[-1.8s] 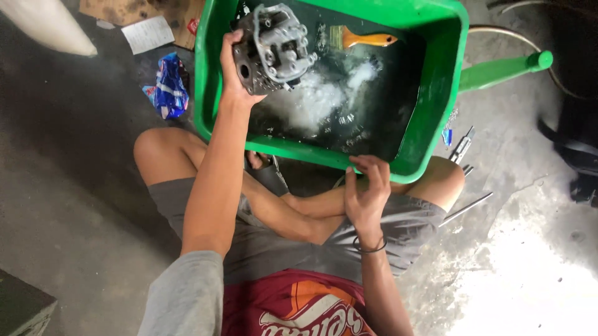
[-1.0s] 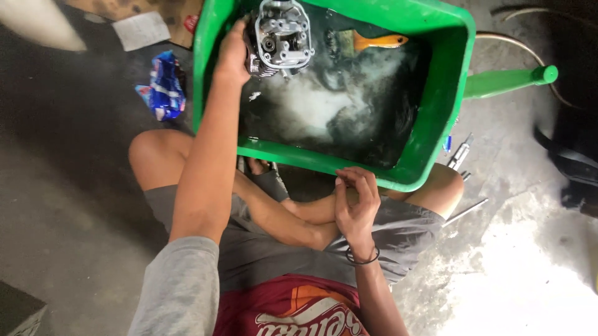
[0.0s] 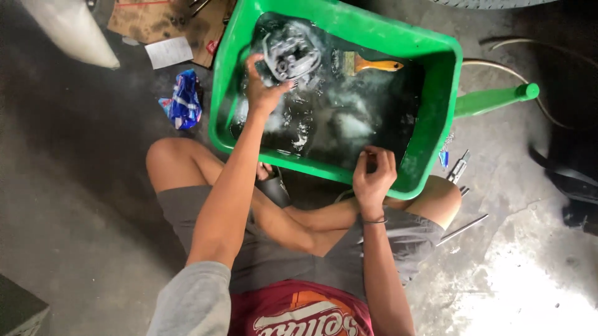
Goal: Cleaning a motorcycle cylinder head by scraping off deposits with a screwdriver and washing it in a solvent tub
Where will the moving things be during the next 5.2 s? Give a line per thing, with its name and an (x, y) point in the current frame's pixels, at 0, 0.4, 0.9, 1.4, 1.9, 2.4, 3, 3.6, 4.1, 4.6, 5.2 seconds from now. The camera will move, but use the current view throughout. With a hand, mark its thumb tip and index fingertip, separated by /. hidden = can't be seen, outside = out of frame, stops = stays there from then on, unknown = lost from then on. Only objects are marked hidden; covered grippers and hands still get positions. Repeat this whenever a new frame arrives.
left hand: (292, 80)/(259, 52) (293, 103)/(273, 82) (291, 120)/(277, 117) (277, 123)/(269, 118) (299, 63)/(302, 72) (313, 89)/(295, 47) (306, 69)/(271, 44) (283, 115)/(269, 118) (290, 44)/(300, 43) (276, 109)/(262, 107) (273, 48)/(287, 46)

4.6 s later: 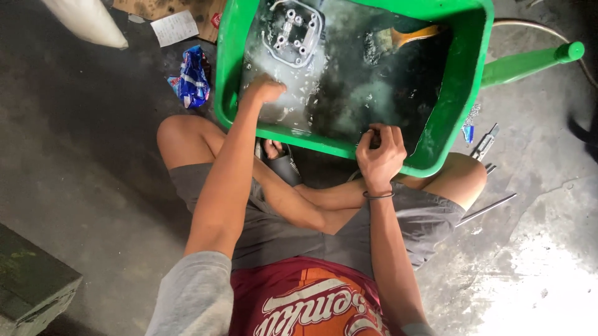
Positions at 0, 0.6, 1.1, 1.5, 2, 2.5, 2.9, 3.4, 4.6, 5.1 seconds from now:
left hand: (285, 86)/(272, 85) (279, 17)/(294, 14) (271, 65)/(276, 58) (267, 71)/(268, 62) (275, 73)/(273, 64) (274, 76)/(274, 66) (277, 76)/(275, 67) (282, 84)/(273, 71) (287, 93)/(277, 88) (274, 46)/(277, 56)

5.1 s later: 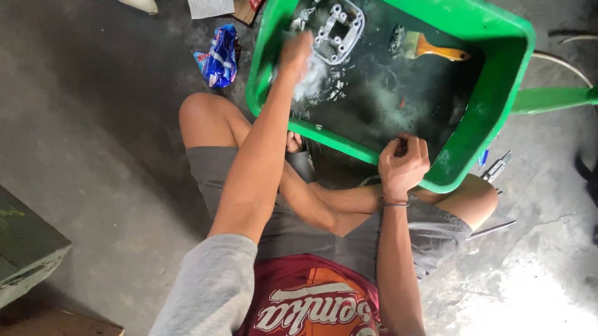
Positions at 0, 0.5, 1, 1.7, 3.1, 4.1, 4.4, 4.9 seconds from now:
left hand: (308, 37)/(309, 48) (342, 8)/(345, 25) (308, 73)/(310, 78) (365, 24)/(368, 29) (349, 21)/(341, 31) (324, 79)/(314, 83) (348, 97)/(343, 77) (334, 110)/(341, 78)

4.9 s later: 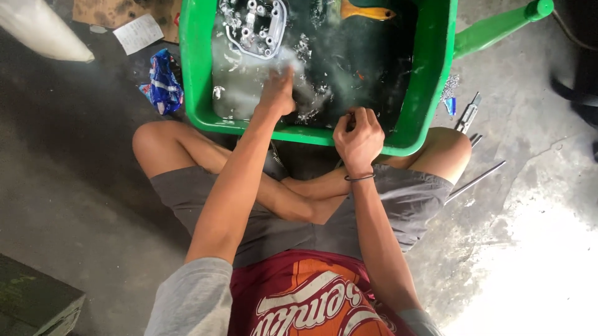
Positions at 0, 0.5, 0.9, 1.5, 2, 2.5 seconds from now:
round steel gear: hidden (313, 82) (318, 75) (286, 62) (277, 61) (278, 63)
left hand: (289, 104)/(286, 71) (300, 72)/(293, 69) (299, 70)/(301, 63) (257, 43)/(286, 31) (245, 35)/(294, 37) (249, 37)/(293, 37)

